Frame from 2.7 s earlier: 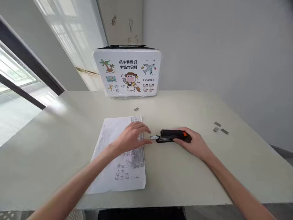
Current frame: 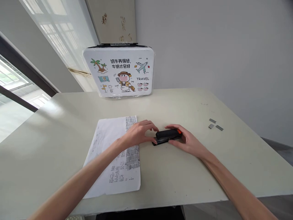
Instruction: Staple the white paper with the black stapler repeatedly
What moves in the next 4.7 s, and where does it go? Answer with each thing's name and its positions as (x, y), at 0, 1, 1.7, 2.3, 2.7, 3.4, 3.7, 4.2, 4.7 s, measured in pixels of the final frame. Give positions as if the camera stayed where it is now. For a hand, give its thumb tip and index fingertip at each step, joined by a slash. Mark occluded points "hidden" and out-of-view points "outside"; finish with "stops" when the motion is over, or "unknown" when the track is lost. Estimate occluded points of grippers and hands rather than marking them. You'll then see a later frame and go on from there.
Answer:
black stapler with orange button: (168, 136) (168, 139) (168, 144) (169, 148) (164, 149) (162, 149) (162, 149) (162, 150) (172, 147)
white printed paper: (115, 156) (112, 159) (122, 150) (136, 142) (141, 140) stops
left hand: (158, 142)/(158, 133) (120, 196)/(130, 172) (123, 178)/(149, 165) (143, 169)/(163, 161) (155, 170)/(168, 157) (158, 175)/(165, 160) stops
right hand: (170, 140)/(167, 128) (168, 142)/(168, 137) (169, 147)/(169, 141) (169, 135)/(164, 134) (155, 132)/(154, 129) (153, 137)/(152, 131) (152, 137)/(152, 131) (154, 137)/(152, 132) (152, 139)/(149, 130)

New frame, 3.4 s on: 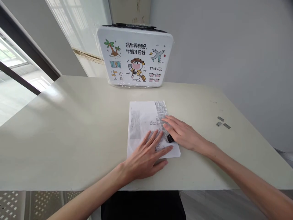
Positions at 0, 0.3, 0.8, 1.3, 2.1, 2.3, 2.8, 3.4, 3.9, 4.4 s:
black stapler with orange button: (172, 138) (172, 138) (171, 139) (181, 137) (191, 137) (202, 140) (201, 135) (157, 116) (151, 116) (150, 116)
white printed paper: (149, 128) (149, 129) (149, 129) (150, 128) (144, 132) (144, 132) (187, 122) (192, 121) stops
left hand: (166, 161)/(175, 148) (167, 161)/(174, 148) (167, 161)/(174, 148) (166, 161)/(175, 148) (127, 150)/(135, 133) (121, 152)/(128, 134) (174, 139)/(174, 125) (127, 108)/(130, 109) (127, 110)/(130, 111) (123, 106)/(125, 108)
right hand: (165, 125)/(162, 120) (164, 125)/(161, 121) (165, 126)/(161, 122) (162, 128)/(158, 119) (192, 140)/(190, 134) (202, 144)/(203, 137) (202, 139)/(204, 132) (157, 119)/(157, 115) (164, 109)/(158, 113) (163, 110)/(157, 114)

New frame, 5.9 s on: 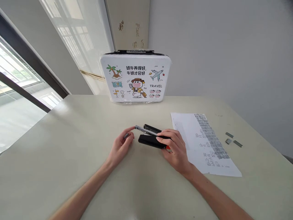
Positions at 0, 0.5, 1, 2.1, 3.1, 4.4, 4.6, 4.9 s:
black stapler with orange button: (153, 137) (153, 131) (137, 117) stops
white printed paper: (201, 142) (201, 142) (201, 142) (201, 142) (201, 142) (198, 144) (195, 147) (178, 173)
silver staple strip: (126, 136) (125, 138) (126, 137) (210, 135) hidden (230, 141) stops
left hand: (134, 134)/(137, 130) (127, 132)/(132, 130) (122, 127)/(134, 127) (138, 135)/(146, 139) (130, 125)/(134, 120) (124, 128)/(126, 129) (125, 129)/(127, 130) (131, 134)/(131, 133)
right hand: (165, 142)/(156, 140) (155, 134)/(155, 129) (138, 119)/(140, 115) (212, 138)/(214, 136) (216, 151)/(213, 146) (215, 149)/(214, 137) (205, 156)/(206, 138) (187, 179)/(189, 156)

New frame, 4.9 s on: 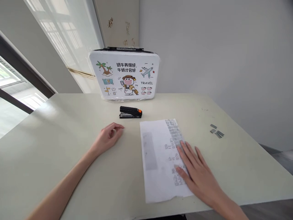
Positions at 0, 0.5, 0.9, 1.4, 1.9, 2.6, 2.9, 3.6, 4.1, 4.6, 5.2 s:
black stapler with orange button: (130, 112) (130, 112) (130, 112) (130, 112) (130, 112) (130, 112) (130, 112) (130, 112) (130, 112) (130, 113) (183, 142)
white printed paper: (165, 158) (140, 168) stops
silver staple strip: (213, 126) (213, 127) (181, 120) (146, 113) stops
silver staple strip: (218, 135) (217, 134) (194, 128) (170, 122) (150, 117) stops
silver staple strip: (221, 133) (219, 133) (198, 128) (174, 123) (152, 118) stops
left hand: (122, 130)/(123, 129) (127, 143)/(129, 130) (125, 142)/(127, 132) (124, 142)/(127, 133) (123, 140)/(126, 132) (111, 134)/(111, 139) (111, 134)/(112, 139) (111, 133)/(113, 139) (121, 118)/(122, 112) (127, 112)/(126, 109) (177, 143)/(176, 136)
right hand: (176, 169)/(177, 147) (206, 135)/(221, 126) (173, 118)/(175, 112) (147, 111)/(143, 111) (168, 113)/(163, 113) (175, 122)/(173, 123) (175, 122)/(172, 123) (174, 122)/(172, 123) (174, 123)/(172, 124) (174, 123)/(172, 123) (182, 118)/(182, 118)

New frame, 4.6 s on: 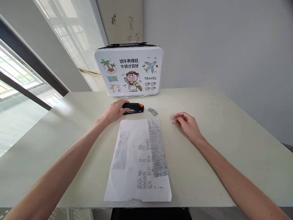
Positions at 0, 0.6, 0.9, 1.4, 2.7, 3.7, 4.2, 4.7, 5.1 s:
black stapler with orange button: (133, 108) (184, 136) (192, 145) stops
silver staple strip: (153, 112) (153, 112) (153, 112) (153, 112) (153, 112) (168, 143) stops
left hand: (129, 108)/(129, 105) (178, 137)/(177, 131) (189, 147)/(189, 140) (155, 151)/(154, 129) (151, 112)/(154, 110) (169, 145)/(170, 143) (169, 146)/(168, 143) (171, 146)/(169, 145) (168, 147)/(168, 145)
right hand: (177, 118)/(175, 118) (185, 112)/(185, 112) (186, 112)/(186, 112) (191, 120)/(185, 125) (195, 122)/(189, 128) (194, 122)/(189, 129) (193, 122)/(189, 129) (192, 124)/(188, 130) (195, 122)/(189, 129)

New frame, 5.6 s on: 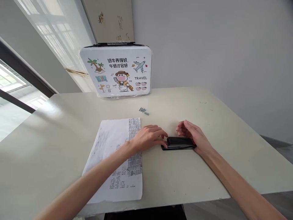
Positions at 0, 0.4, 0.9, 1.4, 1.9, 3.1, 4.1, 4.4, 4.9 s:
black stapler with orange button: (179, 144) (176, 143) (164, 159) (162, 160) (159, 162) (156, 163) (167, 161) (156, 163) (182, 150)
white printed paper: (116, 159) (116, 159) (110, 171) (117, 159) (120, 153) (120, 153) (120, 154) (117, 156) (117, 156)
left hand: (169, 145)/(167, 139) (138, 161)/(143, 147) (106, 211)/(129, 188) (111, 192)/(145, 177) (119, 184)/(149, 173) (136, 184)/(153, 174) (135, 186)/(151, 176) (130, 193)/(142, 176) (104, 173)/(109, 154)
right hand: (184, 120)/(179, 129) (177, 132)/(174, 139) (162, 149)/(159, 156) (159, 146)/(157, 154) (148, 140)/(146, 143) (144, 148)/(144, 142) (144, 149)/(141, 138) (150, 150)/(144, 143) (180, 154)/(181, 147)

